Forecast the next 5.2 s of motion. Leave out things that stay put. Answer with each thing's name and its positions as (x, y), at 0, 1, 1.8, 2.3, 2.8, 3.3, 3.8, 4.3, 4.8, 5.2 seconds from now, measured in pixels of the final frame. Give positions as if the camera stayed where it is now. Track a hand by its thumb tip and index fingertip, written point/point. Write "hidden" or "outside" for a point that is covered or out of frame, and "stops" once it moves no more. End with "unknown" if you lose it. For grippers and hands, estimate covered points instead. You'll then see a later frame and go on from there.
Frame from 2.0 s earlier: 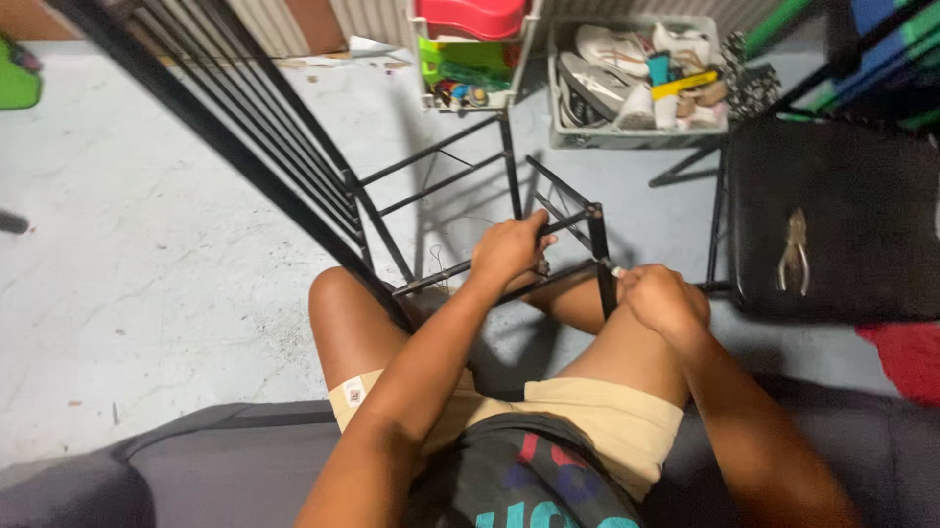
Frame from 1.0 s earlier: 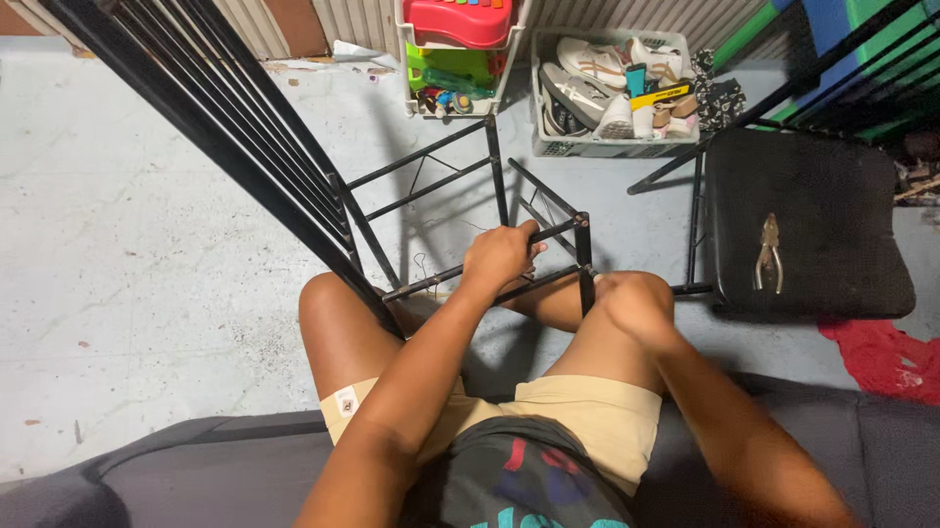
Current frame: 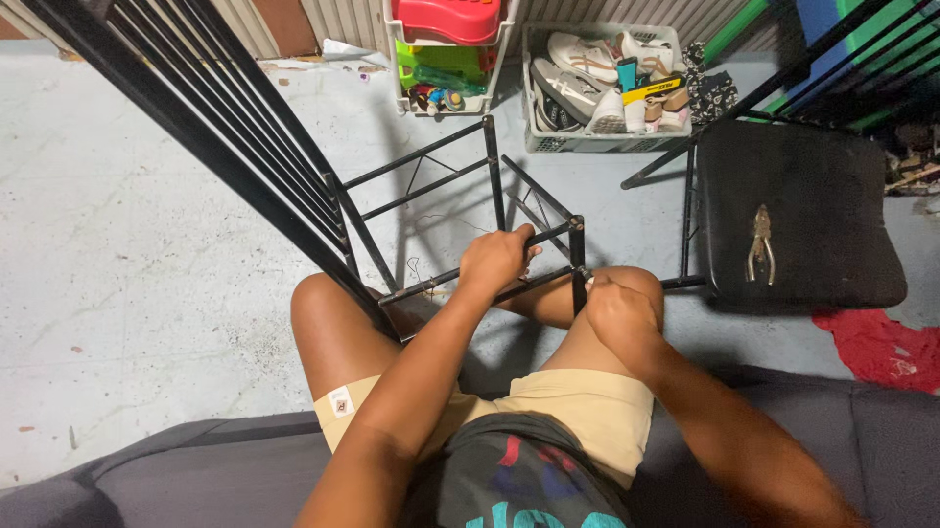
black and white screwdriver: (590, 283) (585, 282) (617, 301) (599, 336) (598, 355) (592, 410) (541, 344) (521, 320) (547, 211) (553, 217)
left hand: (541, 249)/(524, 243) (539, 248)/(521, 244) (528, 240)/(515, 217) (599, 350)/(605, 319) (589, 344)/(600, 326) (575, 418)/(582, 400) (538, 357)/(541, 351) (517, 335)/(514, 333) (536, 242)/(531, 219) (533, 249)/(531, 228)
right hand: (592, 287)/(602, 291) (583, 287)/(597, 291) (624, 316)/(594, 309) (592, 352)/(576, 319) (587, 362)/(575, 332) (589, 429)/(583, 384) (566, 265)/(576, 269) (567, 260)/(574, 272) (558, 290)/(563, 291) (563, 275)/(570, 283)

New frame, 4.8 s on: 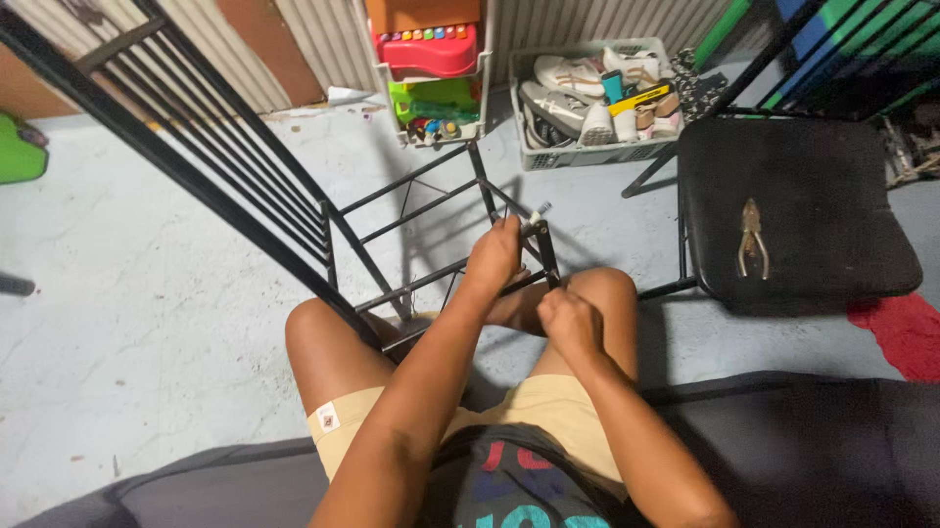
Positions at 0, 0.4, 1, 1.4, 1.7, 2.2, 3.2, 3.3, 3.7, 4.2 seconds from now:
black and white screwdriver: (532, 220) (539, 225) (529, 220) (525, 227) (526, 286) (525, 297) (538, 319) stops
left hand: (524, 250)/(518, 229) (523, 257)/(518, 237) (514, 240)/(509, 231) (524, 252)/(514, 232) (528, 298)/(528, 278) (518, 306)/(521, 317) (531, 328)/(539, 309) (530, 325)/(538, 308) (546, 333)/(547, 309) (557, 332)/(553, 314)
right hand: (551, 295)/(556, 296) (555, 280)/(563, 288) (572, 272)/(573, 275) (593, 274)/(596, 278) (580, 286)/(586, 281) (569, 310)/(570, 298) (576, 312)/(573, 303) (580, 308)/(576, 301) (579, 310)/(571, 303) (578, 313)/(572, 307)

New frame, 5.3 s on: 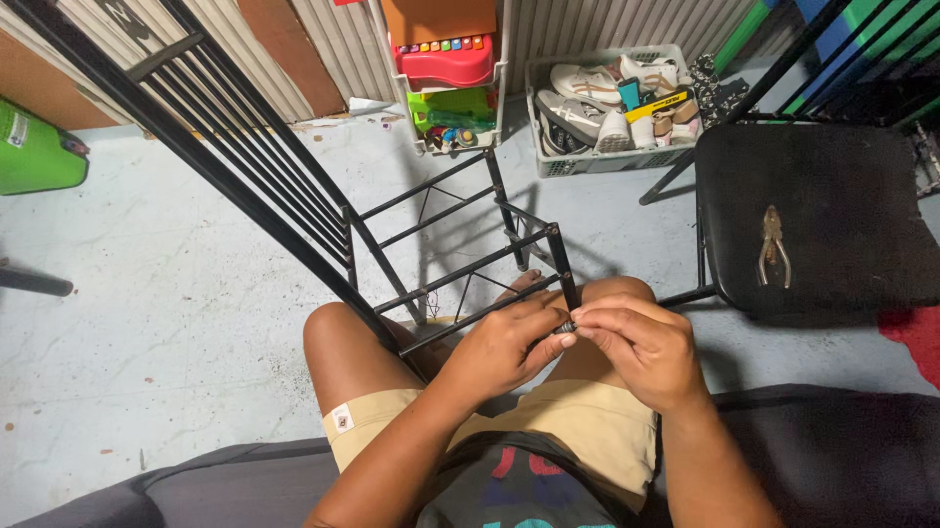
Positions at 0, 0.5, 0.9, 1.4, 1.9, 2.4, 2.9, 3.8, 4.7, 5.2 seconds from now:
black metal chair frame: (350, 255) (350, 255) (350, 255) (355, 260) (367, 268) (360, 282) (352, 279) (466, 268) (542, 273) (542, 269)
black and white screwdriver: (562, 327) (569, 328) (532, 334) (505, 343) (512, 330) (519, 285) (530, 237) hidden hidden (593, 187)
left hand: (572, 342)/(564, 327) (567, 338)/(575, 313) (268, 209)/(237, 199) (311, 197)/(310, 209) (339, 240)/(335, 249) (362, 271)/(351, 286) (421, 246)/(412, 261) (589, 332)/(566, 275) (571, 377)/(554, 335) (437, 238)/(445, 227)
right hand: (582, 325)/(584, 316) (539, 358)/(533, 340) (524, 338)/(519, 343) (505, 319)/(498, 324) (518, 311)/(505, 319) (511, 286)/(503, 290) (521, 245)/(519, 252) (576, 287)/(562, 277) (612, 183)/(595, 179) (585, 201)/(580, 193)

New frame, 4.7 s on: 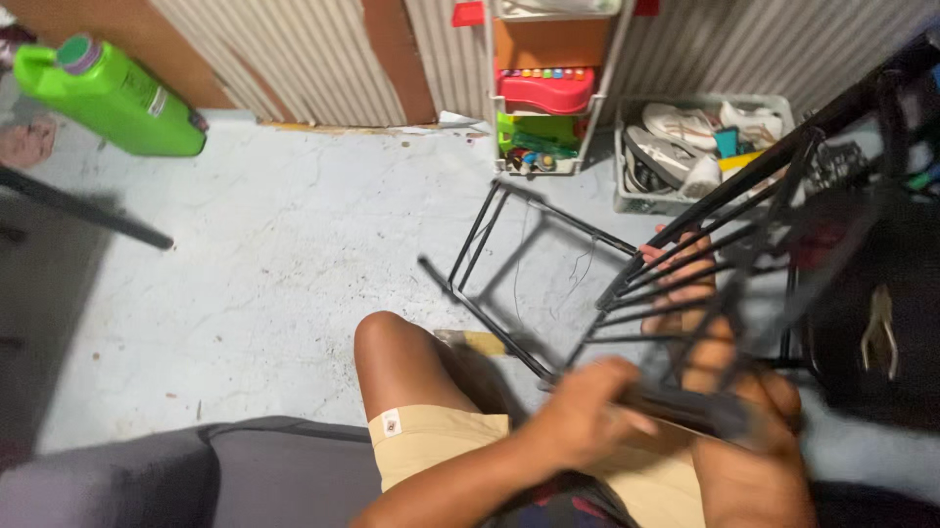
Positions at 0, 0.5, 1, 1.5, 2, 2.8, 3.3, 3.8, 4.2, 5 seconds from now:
black metal chair frame: (609, 315) (603, 308) (605, 307) (611, 301) (601, 295) (620, 292) (544, 281) (529, 257) (519, 250) (521, 243)
black and white screwdriver: hidden (676, 239) (591, 413) (586, 401) (670, 358) (662, 334) (657, 320) (666, 328) (642, 290) (638, 278)
left hand: (641, 432)/(628, 384) (514, 262)/(522, 253) (454, 283)/(448, 282) (458, 233)/(450, 233) (444, 284)/(442, 253) (596, 398)/(574, 379) (467, 318)/(478, 317) (371, 214)/(404, 253) (368, 206)/(400, 241) (377, 218)/(407, 247)
right hand: (698, 238)/(678, 230) (666, 251)/(660, 242) (578, 417)/(595, 410) (579, 416)/(589, 409) (655, 346)/(653, 343) (612, 325)/(609, 323) (646, 320)/(634, 328) (661, 329)/(665, 314) (642, 289)/(646, 278) (646, 279)/(644, 287)

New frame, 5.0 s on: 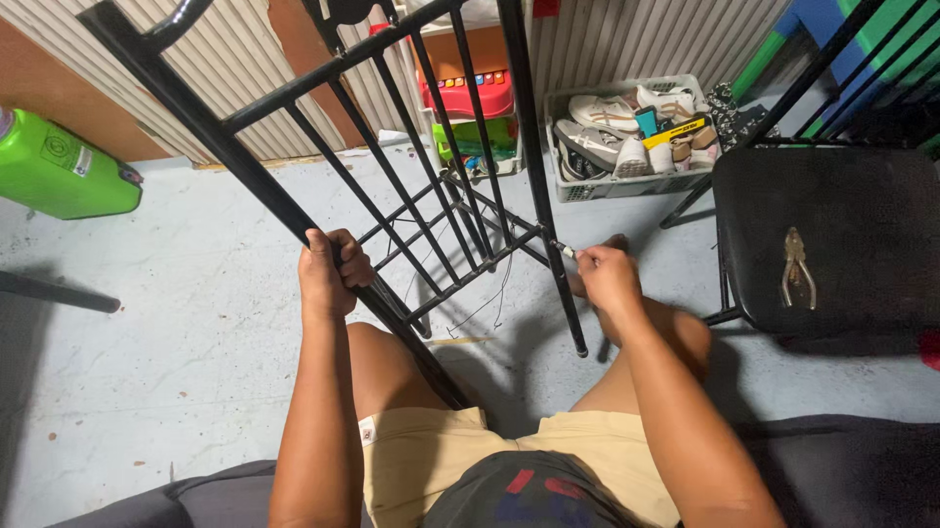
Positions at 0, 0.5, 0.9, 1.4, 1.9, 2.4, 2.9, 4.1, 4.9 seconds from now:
left hand: (302, 238)/(342, 261) (302, 244)/(343, 266) (306, 245)/(345, 267) (297, 234)/(337, 261) (302, 236)/(340, 261) (300, 235)/(338, 261) (299, 238)/(338, 262) (298, 228)/(339, 257) (301, 198)/(325, 235)
right hand: (579, 254)/(580, 262) (575, 251)/(575, 271) (568, 254)/(578, 259) (576, 249)/(576, 262) (572, 263)/(576, 264) (573, 270)/(575, 259) (570, 271)/(572, 257) (575, 268)/(576, 257) (578, 238)/(586, 245)

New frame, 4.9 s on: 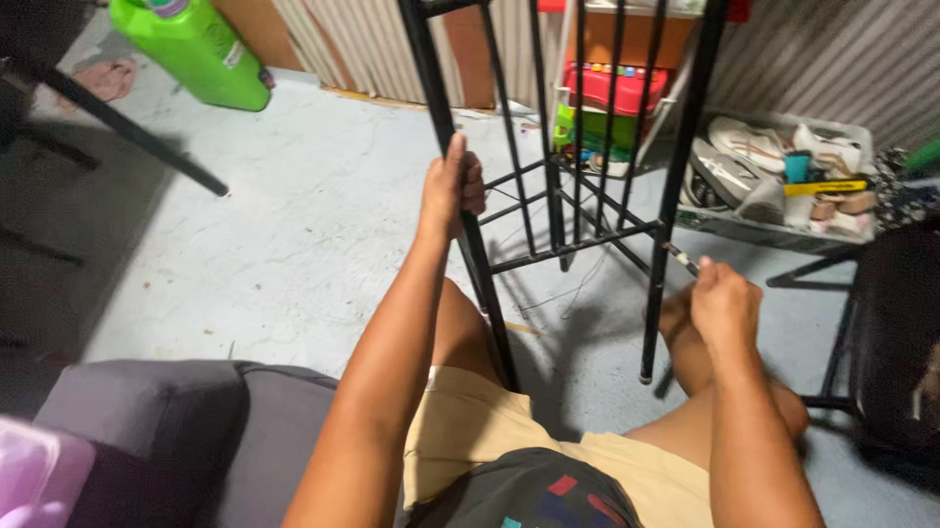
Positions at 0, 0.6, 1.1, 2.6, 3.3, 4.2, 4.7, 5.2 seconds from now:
left hand: (455, 134)/(461, 178) (456, 141)/(464, 185) (452, 139)/(466, 182) (446, 141)/(462, 182) stops
right hand: (701, 263)/(706, 273) (695, 267)/(701, 265) (696, 270)/(698, 266) (685, 278)/(699, 263) (693, 271)/(698, 268) stops

